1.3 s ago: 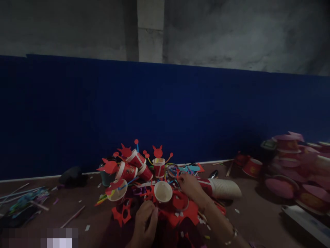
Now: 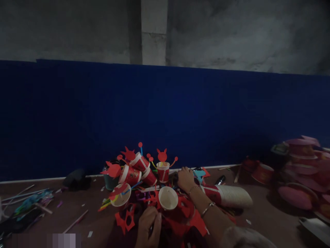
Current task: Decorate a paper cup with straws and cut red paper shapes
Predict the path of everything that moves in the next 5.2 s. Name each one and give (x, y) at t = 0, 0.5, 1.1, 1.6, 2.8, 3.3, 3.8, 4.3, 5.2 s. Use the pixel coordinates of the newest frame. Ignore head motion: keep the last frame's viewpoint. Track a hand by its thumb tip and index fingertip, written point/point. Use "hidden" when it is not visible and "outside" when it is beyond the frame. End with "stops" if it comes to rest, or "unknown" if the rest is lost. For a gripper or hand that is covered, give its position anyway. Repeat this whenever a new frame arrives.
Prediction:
bunch of blue, orange and pale straws: hidden (183, 182) (169, 182) (176, 191) (172, 188) (168, 197) (167, 197) (153, 194) (151, 195)
left hand: (159, 215)/(159, 231) (158, 218)/(160, 224) (175, 193)/(171, 183) (184, 213)/(186, 211) (170, 192)/(176, 192) (171, 190)/(174, 202) (175, 192)/(178, 201) (159, 179)/(162, 186) (157, 179)/(158, 178)
right hand: (180, 179)/(179, 177) (179, 171)/(181, 176) (168, 184)/(173, 191) (174, 178)/(174, 187) unknown

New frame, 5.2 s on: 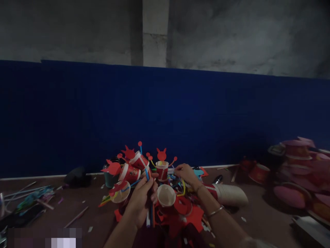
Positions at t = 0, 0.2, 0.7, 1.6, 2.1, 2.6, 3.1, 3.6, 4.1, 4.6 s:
bunch of blue, orange and pale straws: (150, 192) (151, 192) (159, 195) (164, 202) (166, 202) (168, 200) (169, 202) (170, 203) (173, 202) (176, 197)
left hand: (156, 177)/(156, 176) (156, 180)/(158, 177) (164, 186)/(169, 183) (167, 183)/(175, 197) (173, 208)/(181, 195) (176, 191)/(177, 191) (177, 194)/(178, 197) (180, 206)/(178, 196) (186, 214)/(183, 204) (185, 205)/(179, 203)
right hand: (176, 170)/(174, 173) (175, 164)/(174, 167) (160, 192)/(161, 195) (163, 191)/(164, 192) (164, 189)/(165, 195) (166, 185)/(169, 194) (167, 183)/(167, 190) (169, 181)/(167, 186) (175, 177)/(173, 180) (180, 174)/(177, 176)

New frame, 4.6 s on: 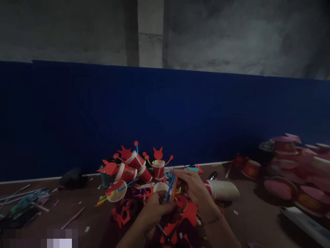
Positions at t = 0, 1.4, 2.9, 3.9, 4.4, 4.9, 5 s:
bunch of blue, orange and pale straws: (171, 193) (174, 196) (167, 196) (135, 186) (135, 184) (145, 187) (145, 191)
roll of clear tape: (134, 206) (134, 206) (134, 206) (138, 209) (145, 204) (158, 191) (157, 193)
left hand: (179, 200)/(174, 199) (174, 205)/(170, 202) (173, 189)/(174, 194) (145, 173)/(143, 179) (144, 173)/(141, 179) (157, 188)/(155, 180) (161, 199)/(159, 183)
right hand: (174, 171)/(172, 173) (175, 171)/(173, 174) (164, 179)/(165, 187) (139, 217)/(134, 221) (139, 208)/(136, 214) (161, 193)/(156, 198) (162, 193)/(156, 197)

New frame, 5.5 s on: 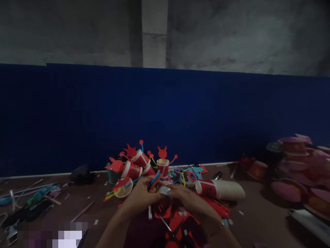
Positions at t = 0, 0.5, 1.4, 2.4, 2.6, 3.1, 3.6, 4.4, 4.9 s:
roll of clear tape: (164, 191) (166, 191) (165, 189) (165, 190) (166, 189) (167, 188) (168, 185) (167, 184) (167, 188)
left hand: (164, 198)/(165, 186) (171, 200)/(164, 186) (168, 194)/(165, 184) (169, 196)/(165, 183) (170, 196)/(165, 187) (170, 195)/(167, 180) (164, 186)/(165, 178) (164, 183)/(164, 179) (169, 188)/(168, 183)
right hand: (169, 194)/(164, 201) (173, 195)/(168, 200) (170, 190)/(168, 198) (168, 192)/(165, 198) (171, 192)/(168, 198) (172, 190)/(172, 196) (172, 188)/(168, 191) (173, 188)/(169, 193) (170, 188)/(171, 198)

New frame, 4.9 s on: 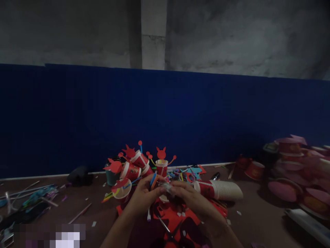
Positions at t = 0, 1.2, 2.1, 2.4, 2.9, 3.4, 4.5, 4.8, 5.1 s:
left hand: (168, 189)/(166, 184) (170, 194)/(169, 187) (168, 195)/(168, 188) (169, 195)/(168, 189) (168, 195)/(169, 181) (167, 188)/(166, 183) (173, 193)/(171, 189) stops
right hand: (169, 188)/(170, 199) (171, 193)/(168, 200) (168, 193)/(165, 198) (171, 196)/(168, 203) (168, 192)/(165, 199) (176, 191)/(169, 194) (173, 193)/(171, 197) (176, 194)/(172, 197) (173, 191)/(173, 196)

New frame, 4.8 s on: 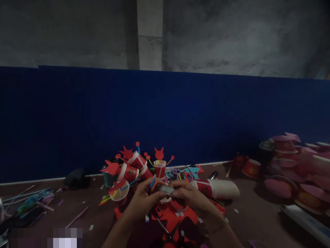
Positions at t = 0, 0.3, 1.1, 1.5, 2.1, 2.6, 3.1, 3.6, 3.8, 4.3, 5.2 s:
left hand: (167, 193)/(166, 188) (167, 193)/(166, 190) (167, 195)/(167, 185) (168, 196)/(169, 190) (165, 193)/(165, 187) (161, 186)/(160, 181) (169, 192)/(168, 188) (168, 193)/(168, 188) stops
right hand: (173, 195)/(169, 198) (170, 191)/(170, 197) (173, 191)/(169, 196) (168, 192)/(169, 199) (171, 192)/(170, 196) (172, 189)/(167, 190) (170, 190)/(171, 198) stops

